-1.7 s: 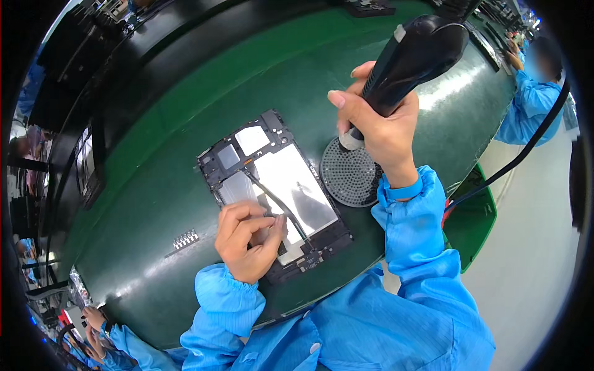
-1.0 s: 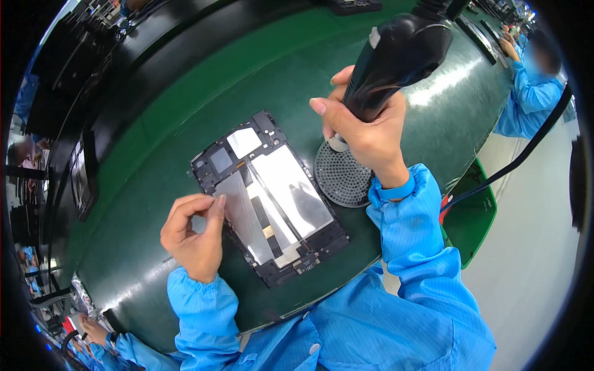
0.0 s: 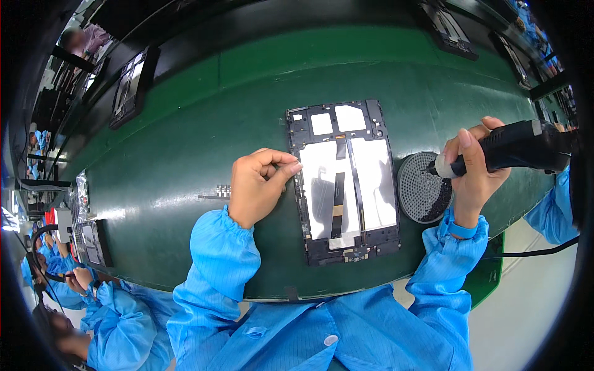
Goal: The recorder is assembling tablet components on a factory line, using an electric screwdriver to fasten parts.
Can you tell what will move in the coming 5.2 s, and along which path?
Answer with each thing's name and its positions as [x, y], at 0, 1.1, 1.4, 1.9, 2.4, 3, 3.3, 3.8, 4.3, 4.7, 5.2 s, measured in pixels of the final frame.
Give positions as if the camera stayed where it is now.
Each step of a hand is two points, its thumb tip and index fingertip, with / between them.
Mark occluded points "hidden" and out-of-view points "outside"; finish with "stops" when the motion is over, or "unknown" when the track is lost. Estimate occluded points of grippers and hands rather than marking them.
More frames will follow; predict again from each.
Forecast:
black electric screwdriver: [506, 148] [366, 77] [356, 82] [346, 90] [357, 120] [511, 146] [506, 137] [494, 130] [472, 121] [349, 66] [344, 67]
left hand: [293, 166]/[290, 162] [307, 160]/[307, 109] [307, 159]/[308, 110] [306, 157]/[307, 107] [307, 154]/[309, 108] [294, 166]/[299, 112] [288, 169]/[294, 110] [290, 168]/[296, 109] [296, 161]/[301, 116] [305, 152]/[308, 107] [304, 153]/[309, 112]
right hand: [464, 134]/[482, 115] [278, 133]/[290, 87] [276, 132]/[286, 92] [270, 136]/[277, 97] [268, 153]/[263, 122] [453, 134]/[473, 119] [440, 127]/[458, 113] [425, 129]/[445, 114] [362, 134]/[395, 83] [263, 125]/[270, 87] [267, 123]/[276, 85]

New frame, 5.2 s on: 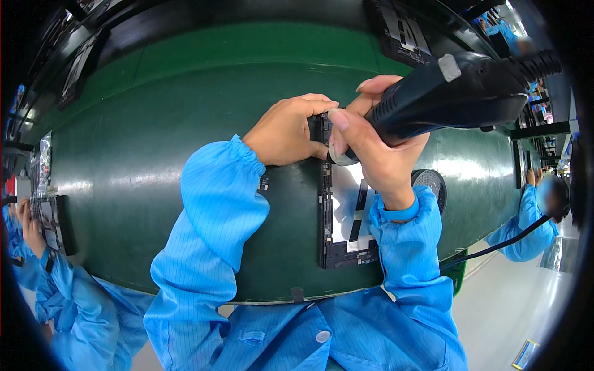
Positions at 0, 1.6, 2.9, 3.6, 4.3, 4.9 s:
black electric screwdriver: [438, 97] [485, 184] [417, 180] [425, 165] [476, 121] [496, 165]
open tablet chassis: [355, 190] [360, 106] [195, 15] stops
open tablet chassis on black foam: [401, 32] [401, 32] [401, 32] [370, 24] [334, 177] [343, 183]
left hand: [324, 151]/[339, 112] [309, 172]/[319, 141] [284, 58]/[293, 34] [325, 39]/[345, 21] [305, 273]/[297, 219] [245, 208]/[248, 196]
right hand: [335, 116]/[363, 83] [426, 176]/[452, 157] [411, 204]/[426, 177] [417, 189]/[433, 164] [438, 121]/[449, 117] [454, 149]/[470, 138]

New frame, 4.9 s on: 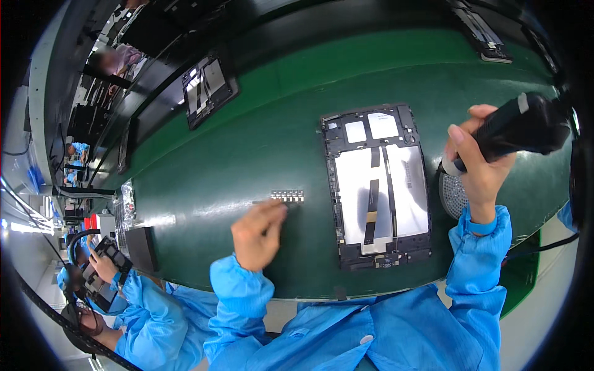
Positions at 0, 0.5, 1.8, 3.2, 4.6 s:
black electric screwdriver: [510, 130] [512, 147] [532, 141] [532, 162] [383, 113]
strip of small metal clips: [287, 197] [293, 202] [272, 201] [272, 201] hidden
left hand: [286, 221]/[286, 211] [280, 209]/[275, 201] [380, 209]/[376, 210] [339, 181]/[334, 179] [349, 179]/[343, 123]
right hand: [453, 129]/[470, 109] [458, 146]/[477, 121] [473, 142]/[490, 126] [494, 149]/[511, 127] [311, 163]/[321, 118]

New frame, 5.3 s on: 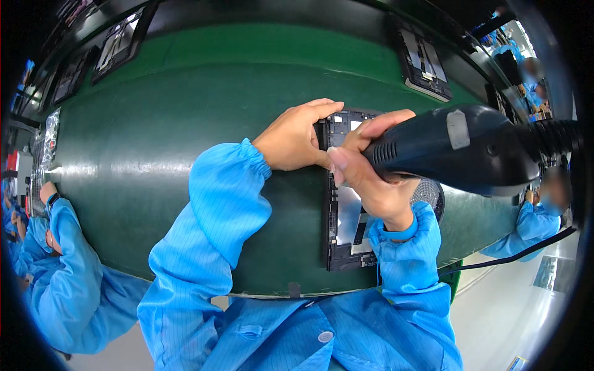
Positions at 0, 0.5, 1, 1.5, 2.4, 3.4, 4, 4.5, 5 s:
black electric screwdriver: [450, 148] [506, 193] [498, 190] [495, 189] [463, 119] [444, 116] [436, 123] [445, 137] [445, 147]
left hand: [333, 164]/[341, 108] [322, 170]/[335, 110] [317, 168]/[329, 107] [314, 168]/[325, 108] [327, 158]/[340, 112] [326, 156]/[340, 111] [325, 153]/[339, 111] [322, 156]/[338, 110] [323, 160]/[339, 113]
right hand: [328, 159]/[360, 132] [472, 176]/[489, 169] [455, 174]/[470, 170] [448, 173]/[464, 167] [349, 128]/[386, 95] [336, 128]/[367, 100] [328, 134]/[353, 101] [329, 143]/[357, 114] [331, 147]/[360, 116]

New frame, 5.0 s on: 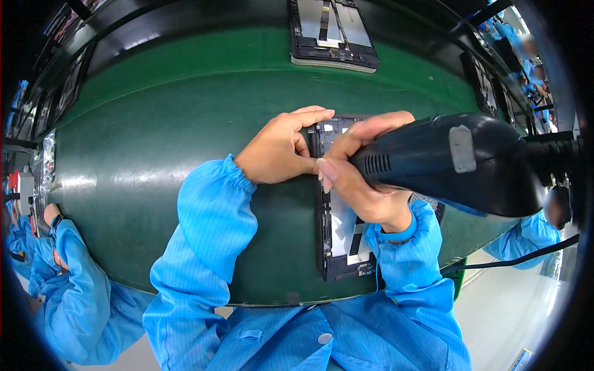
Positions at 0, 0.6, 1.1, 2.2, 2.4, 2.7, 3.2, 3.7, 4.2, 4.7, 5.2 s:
black electric screwdriver: [445, 162] [445, 145] [494, 184] [424, 94] [426, 95] [423, 95] [417, 109] [394, 112] [478, 115] [506, 214] [506, 228]
open tablet chassis on black foam: [353, 199] [353, 199] [353, 199] [353, 199] [353, 199] [353, 199] [353, 199] [353, 199] [353, 199] [353, 199] [327, 153]
left hand: [319, 167]/[333, 117] [318, 165]/[331, 116] [323, 169]/[327, 113] [292, 139]/[290, 129] [293, 139]/[291, 130] [293, 138]/[291, 131] [287, 141]/[292, 129] [286, 141]/[291, 129] [285, 133]/[282, 132] [297, 169]/[294, 172] [327, 233]/[349, 213]
right hand: [322, 164]/[350, 132] [317, 157]/[344, 129] [433, 183]/[474, 111] [315, 127]/[343, 95] [317, 128]/[344, 95] [317, 131]/[341, 100] [314, 162]/[330, 125] [318, 168]/[335, 122] [415, 138]/[430, 113] [454, 216]/[475, 189] [463, 231]/[481, 200]

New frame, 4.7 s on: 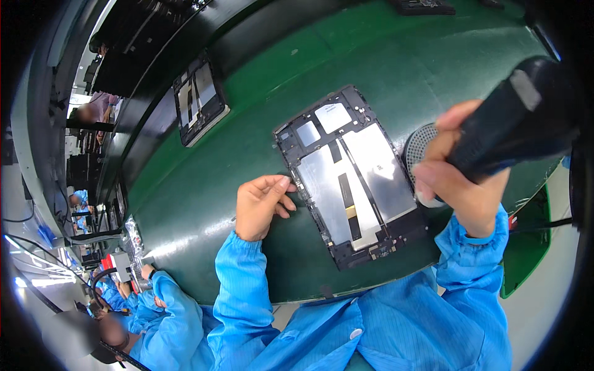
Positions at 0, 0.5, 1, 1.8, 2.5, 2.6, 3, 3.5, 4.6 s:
black electric screwdriver: [510, 125] [534, 145] [481, 136] [407, 144] [437, 138] [441, 130] [441, 136] [430, 151] [520, 96]
open tablet chassis on black foam: [348, 176] [329, 149] [235, 63] stops
open tablet chassis on white foam: [200, 97] [200, 97] [200, 97] [184, 91] [289, 146] [313, 161] stops
strip of small metal clips: [251, 200] [251, 200] [251, 200] [251, 200] [251, 200] [251, 200] [251, 200] [281, 204] hidden
left hand: [285, 181]/[290, 182] [341, 224]/[345, 200] [225, 118]/[218, 89] [175, 132]/[168, 113] [257, 210]/[253, 191] [304, 235]/[308, 222] [251, 213]/[242, 206] [262, 211]/[253, 206] [259, 136]/[256, 138]
right hand: [417, 167]/[439, 116] [452, 181]/[477, 122] [477, 186]/[427, 153] [417, 170]/[391, 144] [440, 161]/[405, 142] [459, 157]/[393, 117] [476, 159]/[402, 115] [453, 177]/[391, 132] [427, 126]/[451, 100]

